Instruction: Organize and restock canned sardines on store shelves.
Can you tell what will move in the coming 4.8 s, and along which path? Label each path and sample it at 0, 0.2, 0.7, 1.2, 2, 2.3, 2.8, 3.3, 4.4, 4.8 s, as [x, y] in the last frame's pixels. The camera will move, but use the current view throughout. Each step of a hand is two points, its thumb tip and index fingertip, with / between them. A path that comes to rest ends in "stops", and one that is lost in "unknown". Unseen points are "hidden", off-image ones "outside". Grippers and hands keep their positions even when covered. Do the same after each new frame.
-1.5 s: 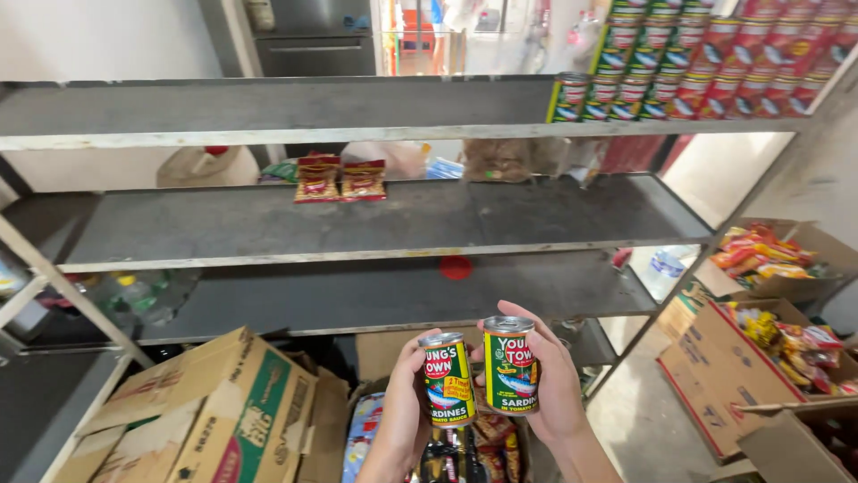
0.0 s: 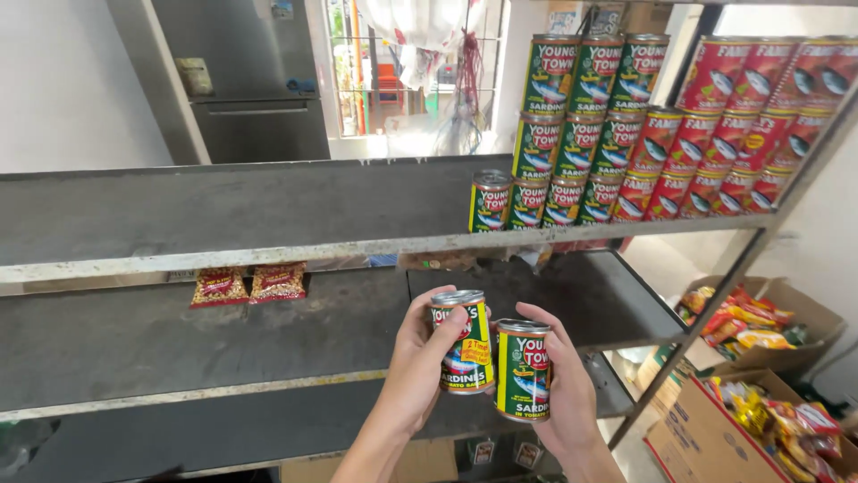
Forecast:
green Young's Town sardine can with yellow promo label: [461, 342] [503, 281] [509, 127] [519, 128] [510, 136] [534, 132] stops
green Young's Town sardine can: [524, 370] [540, 321] [540, 277] [540, 274] [547, 269] [537, 236] [523, 187] [531, 103] [493, 85] [488, 86]
left hand: [457, 311]/[457, 289] [491, 268]/[481, 248] [485, 130]/[465, 110] [502, 130]/[475, 108] [505, 177]/[475, 144] [467, 166]/[433, 142] [533, 191]/[494, 150] [548, 104]/[513, 67] [507, 81]/[470, 64] [508, 121]/[476, 91]
right hand: [551, 334]/[520, 306] [566, 287]/[537, 265] [561, 245]/[533, 228] [562, 244]/[531, 228] [567, 237]/[537, 220] [552, 208]/[534, 188] [543, 162]/[533, 137] [557, 95]/[559, 63] [565, 73]/[567, 54] [601, 67]/[603, 64]

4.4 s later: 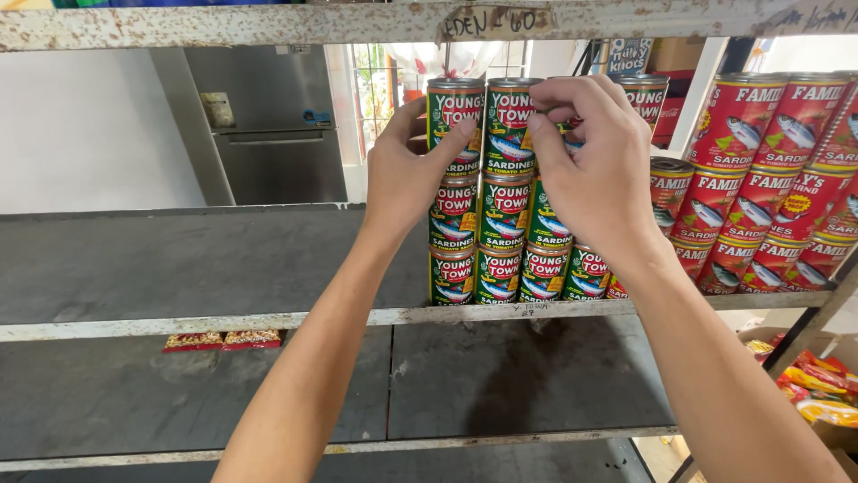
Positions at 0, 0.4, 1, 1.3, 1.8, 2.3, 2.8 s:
left hand: [468, 126]/[431, 102] [473, 176]/[440, 135] [404, 368]/[357, 302] outside unknown
right hand: [537, 118]/[538, 93] [588, 109]/[592, 105] [551, 336]/[530, 312] [459, 430]/[416, 413] outside unknown

